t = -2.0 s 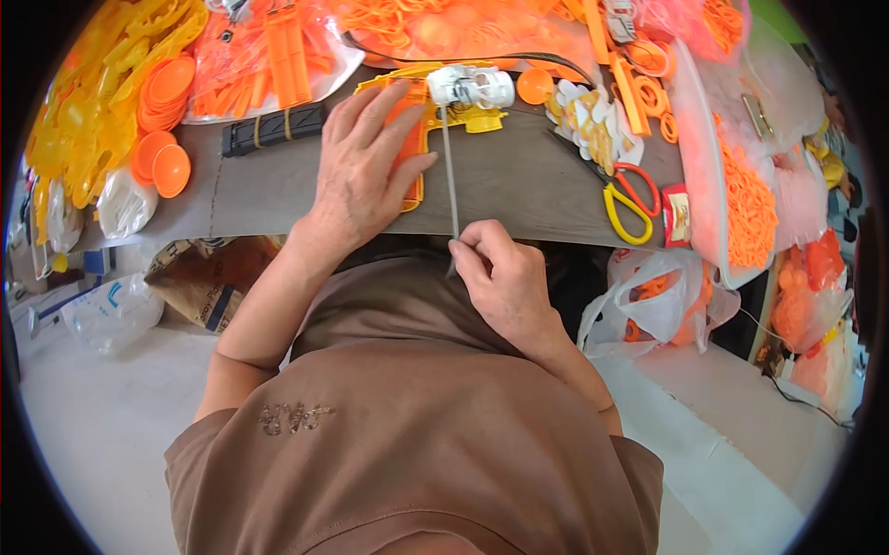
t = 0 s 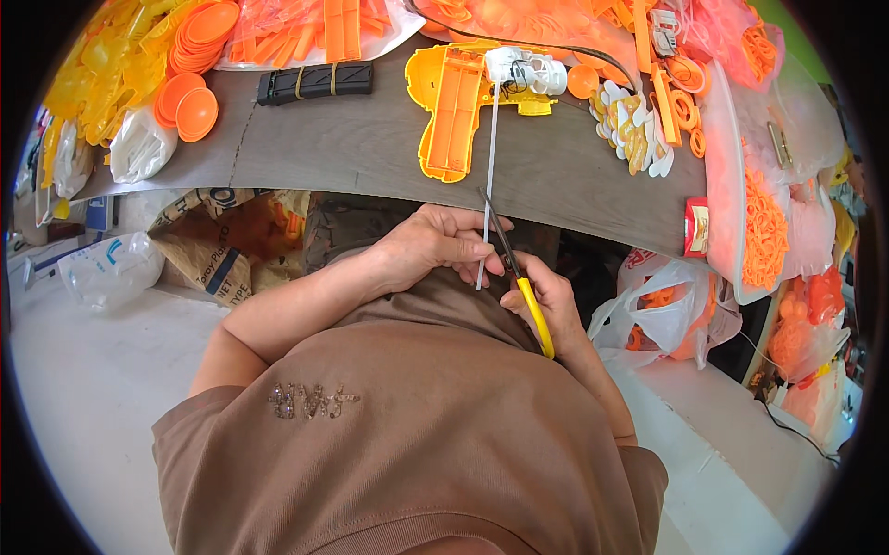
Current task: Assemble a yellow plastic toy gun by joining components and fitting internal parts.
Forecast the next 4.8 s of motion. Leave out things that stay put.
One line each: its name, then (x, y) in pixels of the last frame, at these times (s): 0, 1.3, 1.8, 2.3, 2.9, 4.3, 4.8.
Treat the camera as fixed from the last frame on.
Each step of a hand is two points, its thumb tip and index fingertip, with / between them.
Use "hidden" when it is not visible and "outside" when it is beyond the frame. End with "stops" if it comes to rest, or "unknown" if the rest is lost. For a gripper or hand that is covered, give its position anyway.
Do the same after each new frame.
red and yellow handled scissors: (520, 277) (607, 247) (603, 174) (645, 149) stops
thin translucent tube: (490, 180) (493, 149) stops
small white plastic bag: (143, 146) (143, 146) (166, 130) (160, 130) (152, 133) (158, 116) (154, 109)
left hand: (490, 247)/(508, 232) (277, 178)/(275, 168) (152, 130)/(149, 122) (151, 123)/(149, 121) (169, 155)/(166, 126) (155, 141)/(161, 127) (148, 154)/(139, 126)
right hand: (495, 301)/(502, 258) (599, 259)/(613, 221) (626, 200)/(618, 165) (501, 212)/(492, 187) (210, 148)/(170, 118) (182, 64)/(180, 58) (199, 100)/(169, 68)

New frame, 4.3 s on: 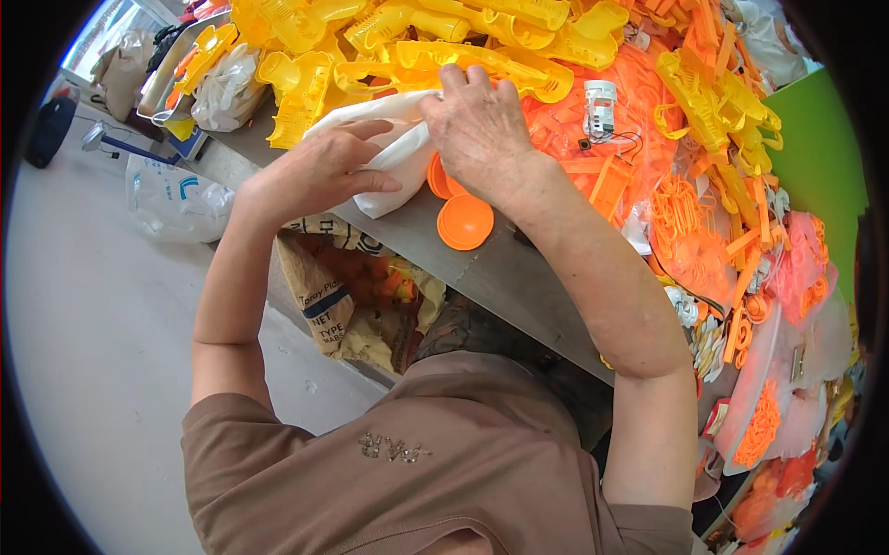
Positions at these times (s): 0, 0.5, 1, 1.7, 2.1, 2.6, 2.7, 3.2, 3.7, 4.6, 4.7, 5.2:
thin translucent tube: (640, 352) (640, 352) (640, 352) (636, 359) (687, 374) (678, 360) (679, 360) (697, 360) (687, 357) hidden hidden hidden
round translucent plastic cap: hidden hidden hidden hidden hidden hidden hidden (711, 370) (685, 348) (675, 355) (674, 357) (644, 379)
left hand: (398, 192)/(390, 168) (390, 203)/(382, 156) (603, 334)/(625, 316) (625, 363)/(661, 334) (660, 367)/(675, 359) (657, 354)/(664, 350) (657, 354)/(665, 350) (671, 356)/(674, 349) (663, 348)/(666, 346) (658, 356)/(665, 356) (657, 358)/(666, 355) (632, 389)/(661, 369)
right hand: (449, 127)/(445, 115) (488, 208)/(476, 150) (662, 387)/(675, 372) (620, 373)/(631, 373) (678, 376)/(686, 366) (773, 341)/(774, 342) (769, 340)/(772, 342) (724, 376)/(723, 360) (698, 361)/(686, 326) (664, 371)/(681, 344) (664, 372)/(683, 344) (644, 380)/(642, 378)

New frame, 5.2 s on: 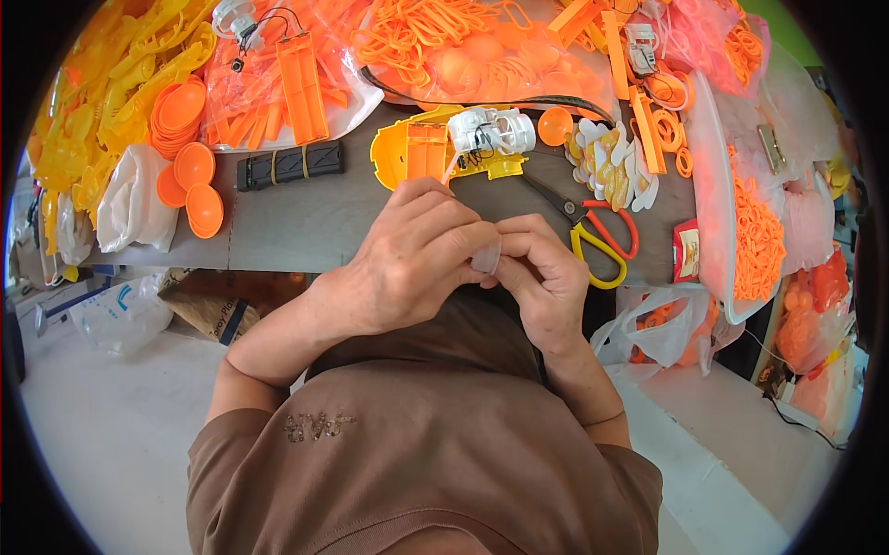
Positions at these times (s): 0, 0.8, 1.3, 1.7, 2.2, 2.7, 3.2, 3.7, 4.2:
thin translucent tube: hidden (538, 208) (520, 203) (513, 221) (493, 232) (488, 219) (488, 212) (489, 217) (499, 226)
round translucent plastic cap: (485, 255) (501, 173) (505, 164) (499, 180) hidden hidden hidden hidden (493, 195)
left hand: (476, 276)/(492, 232) (489, 198)/(514, 151) (499, 176)/(516, 149) (495, 185)/(509, 169) (474, 196)/(497, 185) (470, 202)/(500, 185) (467, 193)/(492, 177) (464, 202)/(488, 182) (393, 217)/(401, 174)
right hand: (492, 256)/(487, 253) (526, 166)/(515, 175) (539, 187)/(531, 166) (528, 197)/(523, 167) (505, 226)/(493, 192) (498, 228)/(488, 190) (496, 230)/(486, 188) (496, 235)/(488, 186) (523, 243)/(529, 211)

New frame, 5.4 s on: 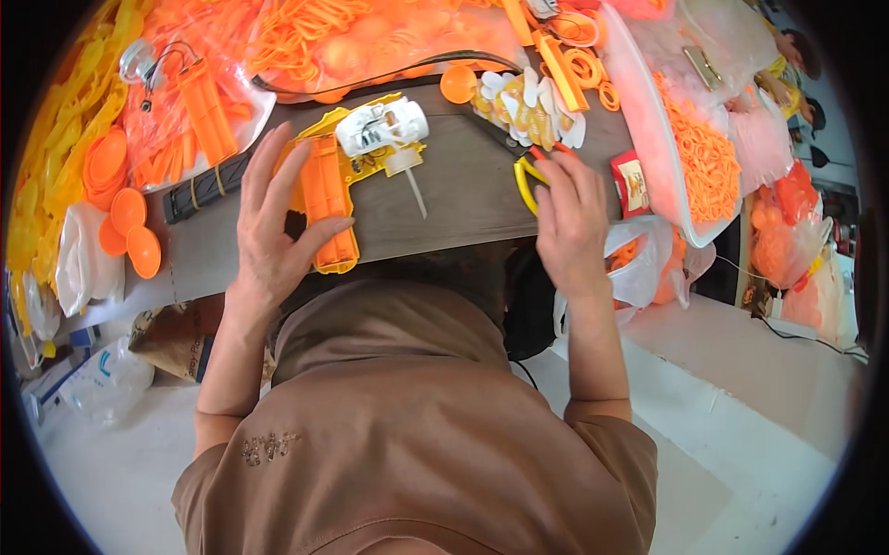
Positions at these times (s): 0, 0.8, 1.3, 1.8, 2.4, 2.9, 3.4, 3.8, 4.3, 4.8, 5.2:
orange ring trigger: hidden hidden (553, 147) (363, 240) (371, 183) (375, 185) (376, 184) (368, 185) (368, 188) (362, 195) (352, 208)
black battery pack with rubber bands: (204, 190) (204, 190) (204, 190) (204, 190) (204, 190) (204, 190) (204, 190) (213, 188) (225, 90) (266, 90) (257, 108)
left hand: (343, 220)/(311, 146) (307, 216)/(276, 158) (365, 257)/(341, 189) (352, 224)/(353, 228) (331, 217)/(325, 165) (333, 214)/(355, 171) (293, 199)/(274, 150) (208, 215)/(187, 180) (251, 108)/(274, 81) (304, 127)/(290, 89) (290, 140)/(271, 109)
right hand: (545, 192)/(542, 167) (668, 117)/(666, 112) (566, 165)/(559, 140) (381, 260)/(384, 241) (385, 211)/(379, 196) (382, 209)/(388, 197) (391, 210)/(383, 195) (360, 280)/(339, 223) (354, 269)/(336, 228) (352, 272)/(333, 232) (343, 267)/(327, 233)

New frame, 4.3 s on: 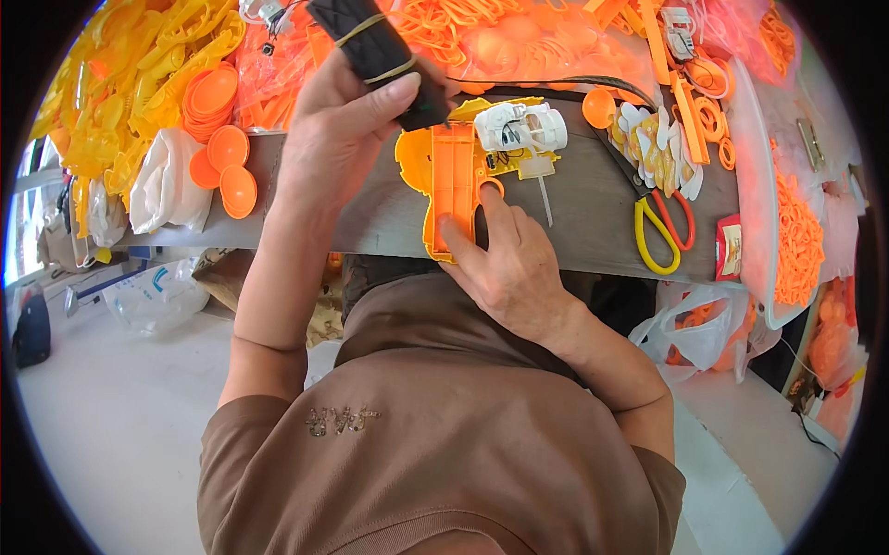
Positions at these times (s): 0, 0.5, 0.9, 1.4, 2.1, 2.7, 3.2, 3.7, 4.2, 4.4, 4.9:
orange ring trigger: (490, 187) (482, 193) (469, 205) (458, 208) (476, 189) (486, 184) stops
black battery pack with rubber bands: (378, 53) (413, 66) (390, 85) (392, 85) (283, 157) (303, 169) stops
left hand: (400, 79)/(424, 57) (446, 111)/(437, 70) (429, 121)/(412, 85) (432, 115)/(410, 86) (293, 171)/(290, 146) (444, 217)/(411, 133) (493, 209)/(474, 119) unknown
right hand: (457, 262)/(452, 219) (454, 265)/(449, 222) (450, 258)/(443, 222) (444, 255)/(444, 226) (446, 260)/(446, 211) (543, 101)/(556, 92) (514, 118)/(534, 107) (515, 122)/(531, 108) (527, 124)/(534, 115) (536, 131)/(532, 123) (527, 139)/(526, 128)

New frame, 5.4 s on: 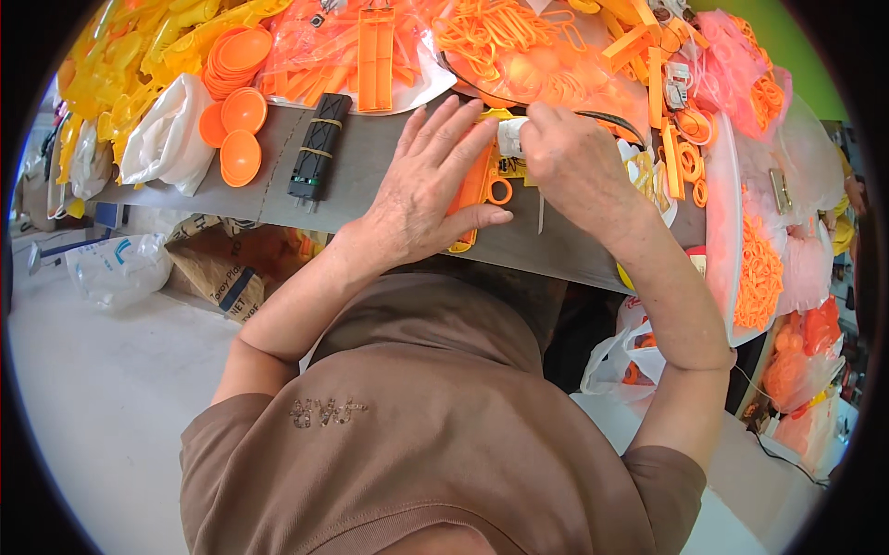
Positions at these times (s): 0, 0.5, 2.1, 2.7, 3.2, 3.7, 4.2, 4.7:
yellow toy gun body with orange battery tray and white motor: (493, 155) (493, 155) (493, 155) (493, 155) (493, 155) (493, 155) (493, 155) (460, 213)
yellow vented gun shell half: hidden hidden hidden (545, 223) (495, 140) (497, 147) (493, 151) (490, 158)
left hand: (493, 205)/(489, 127) (250, 125)/(234, 99) (96, 66)/(87, 61) (503, 369)/(536, 295) (474, 173)/(474, 98) (477, 176)/(476, 108) (473, 181)/(471, 115) (474, 187)/(468, 124)
right hand: (541, 152)/(543, 145) (543, 242)/(542, 224) (562, 223)/(561, 198) (599, 235)/(560, 189) (596, 174)/(589, 156) (567, 179)/(563, 165) (566, 172)/(558, 159) (530, 177)/(546, 149)

